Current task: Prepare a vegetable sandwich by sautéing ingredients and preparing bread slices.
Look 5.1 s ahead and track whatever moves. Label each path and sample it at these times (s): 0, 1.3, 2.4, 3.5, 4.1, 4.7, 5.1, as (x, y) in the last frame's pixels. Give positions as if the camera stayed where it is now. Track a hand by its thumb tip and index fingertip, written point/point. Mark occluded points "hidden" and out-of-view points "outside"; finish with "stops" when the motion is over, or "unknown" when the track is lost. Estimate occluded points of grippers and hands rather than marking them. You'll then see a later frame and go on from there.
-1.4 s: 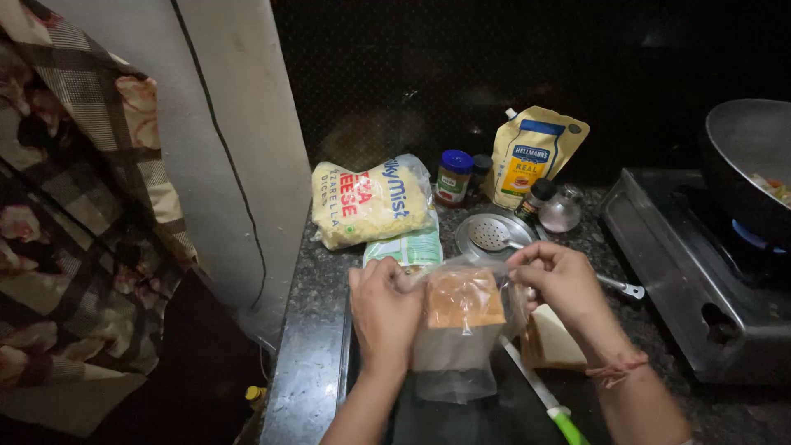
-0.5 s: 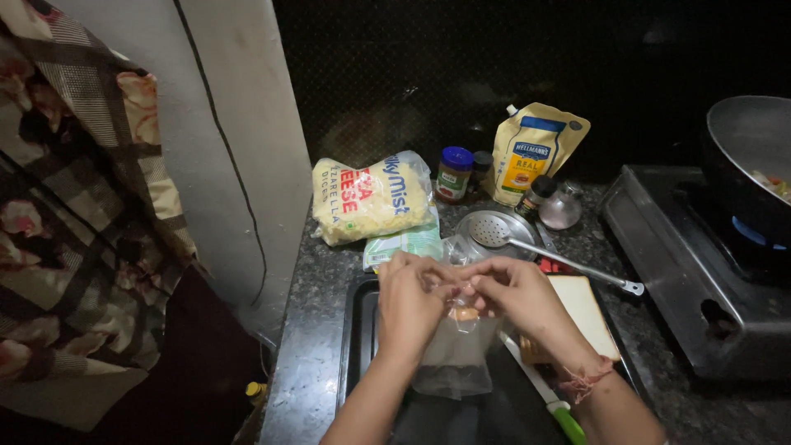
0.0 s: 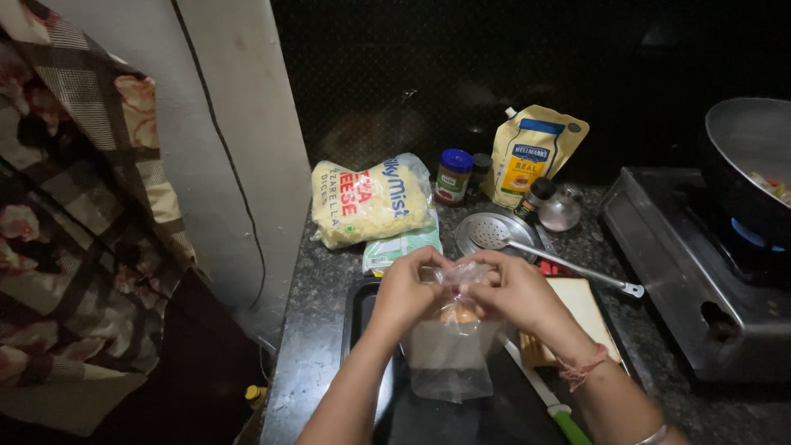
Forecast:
bread loaf in clear plastic bag: (451, 334) (452, 328) (450, 315) (475, 153) (472, 149) (493, 147) (475, 162)
left hand: (451, 290)/(447, 271) (445, 292)/(438, 270) (438, 276)/(416, 231) (434, 168)/(417, 142) (430, 218)/(432, 198) (472, 254)/(464, 251) (485, 258)/(481, 258)
right hand: (465, 292)/(457, 267) (460, 290)/(462, 246) (441, 319)/(438, 246) (472, 162)/(479, 104) (466, 150)/(490, 98) (490, 150)/(512, 89) (471, 168)/(486, 110)

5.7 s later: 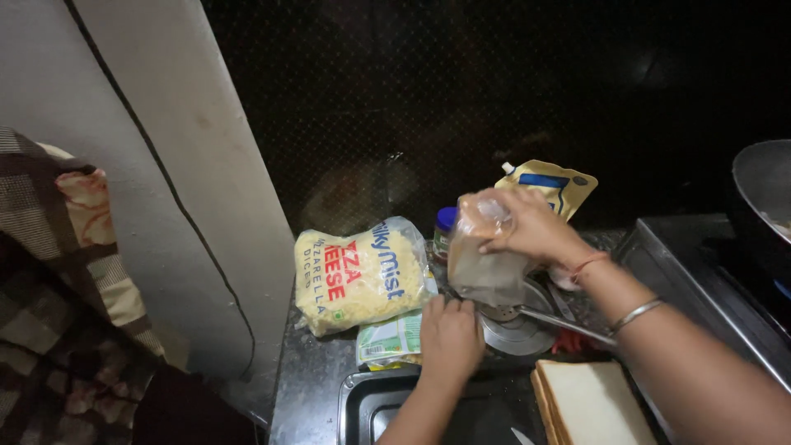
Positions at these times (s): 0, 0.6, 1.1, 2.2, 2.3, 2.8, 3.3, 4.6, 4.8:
bread loaf in clear plastic bag: (487, 250) (538, 219) (514, 206) (484, 218) (485, 219) (464, 236) (471, 222) (460, 224) (460, 224)
jar with blue lid: (444, 232) (465, 229) (439, 222) (431, 229) (431, 229) (429, 229) (423, 231) stops
perforated steel spoon: (556, 321) (556, 321) (556, 321) (556, 321) (556, 321) (556, 321) (556, 321) (574, 331) (607, 327)
left hand: (478, 318)/(469, 314) (475, 227)/(452, 186) (450, 217)/(448, 208) (436, 232)/(420, 209) (439, 232)/(417, 209) (440, 235)/(416, 214) (477, 257)/(461, 231) (657, 330)/(643, 312) (671, 316)/(656, 299)
right hand: (481, 256)/(481, 198) (539, 202)/(567, 158) (530, 175)/(568, 160) (488, 191)/(527, 171) (487, 193)/(528, 169) (453, 215)/(492, 183) (496, 214)/(525, 170) (611, 347)/(602, 338) (622, 338)/(622, 324)

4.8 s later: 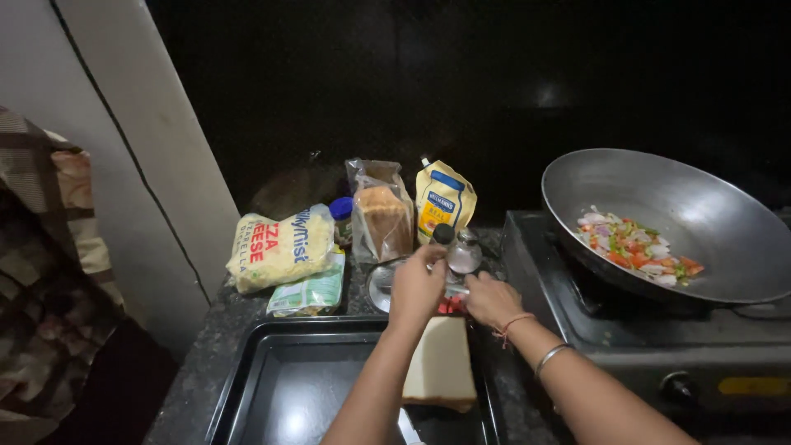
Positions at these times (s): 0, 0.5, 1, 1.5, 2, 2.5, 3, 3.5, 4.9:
perforated steel spoon: (455, 288) (573, 151) outside (701, 248) (716, 199) (778, 206) (693, 256) (685, 223) (753, 242)
left hand: (442, 260)/(443, 250) (503, 185)/(500, 173) (585, 160)/(567, 155) (598, 159)/(578, 151) (600, 159)/(577, 153) (600, 161)/(576, 155) (590, 166)/(567, 159) (588, 166)/(566, 158) (579, 171)/(559, 166)
right hand: (461, 296)/(470, 288) (642, 168)/(670, 163) outside outside/(790, 248) outside outside (790, 270)/(769, 261) (783, 234)/(776, 228) outside

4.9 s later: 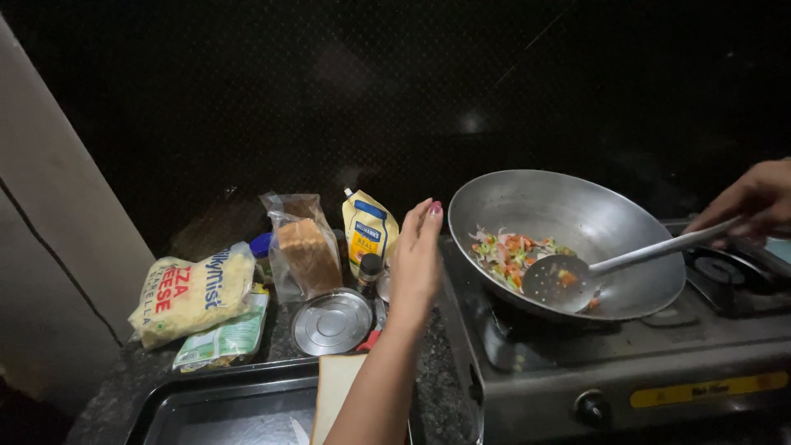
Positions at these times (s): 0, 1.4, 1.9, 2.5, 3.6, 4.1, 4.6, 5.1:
perforated steel spoon: (630, 257) (596, 255) (549, 229) (598, 224) (610, 202) (581, 223) (612, 215) (599, 202)
right hand: (739, 233)/(696, 237) (686, 241)/(659, 236) (621, 237)/(603, 227) (672, 235)/(659, 227) (684, 225)/(676, 203) (676, 235)/(657, 219) (689, 227)/(678, 219) (676, 222)/(669, 212)

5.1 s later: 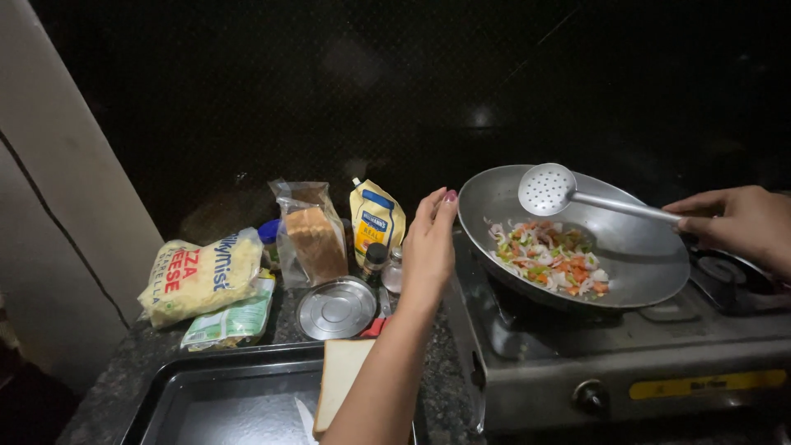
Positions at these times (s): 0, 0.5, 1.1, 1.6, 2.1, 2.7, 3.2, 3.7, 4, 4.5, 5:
perforated steel spoon: (606, 203) (554, 172) (377, 303) (369, 307) (378, 305) stops
black stove knob: (592, 398) (592, 398) (592, 398) (592, 398) (586, 384) (581, 371) stops
left hand: (449, 196)/(441, 191) (411, 194)/(408, 186) (336, 271)/(342, 269) (346, 277)/(361, 282) (450, 292)/(462, 296) (531, 333)/(533, 339) (534, 334)/(538, 341) (536, 337)/(540, 343) (538, 337)/(540, 343) (549, 222)/(550, 200) (518, 210)/(509, 189)
right hand: (681, 224)/(675, 215) (630, 218)/(618, 216) (406, 320)/(397, 300) (384, 318)/(384, 309) (476, 337)/(485, 328) (574, 379)/(601, 378) (581, 384)/(602, 379) (586, 384)/(609, 387) (583, 386)/(609, 382) (611, 258)/(611, 233) (610, 218)/(599, 203)

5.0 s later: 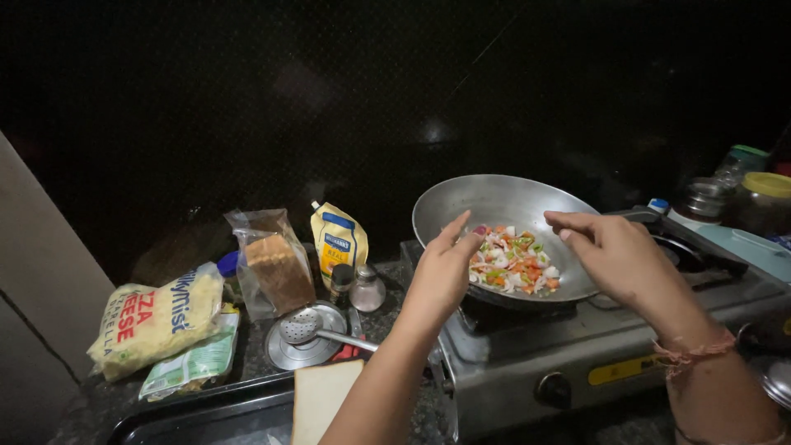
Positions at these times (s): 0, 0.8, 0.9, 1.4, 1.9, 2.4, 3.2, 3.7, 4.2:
left hand: (475, 236)/(466, 213) (520, 351)/(529, 346) (521, 349)/(531, 346) (523, 354)/(534, 349) stops
right hand: (564, 235)/(553, 219) (565, 415)/(580, 405) (566, 414)/(579, 401) (573, 410)/(580, 397) (576, 403)/(581, 398) (573, 407)/(574, 390) (578, 397)/(578, 396) (577, 403)/(579, 397) (582, 398)/(582, 398)

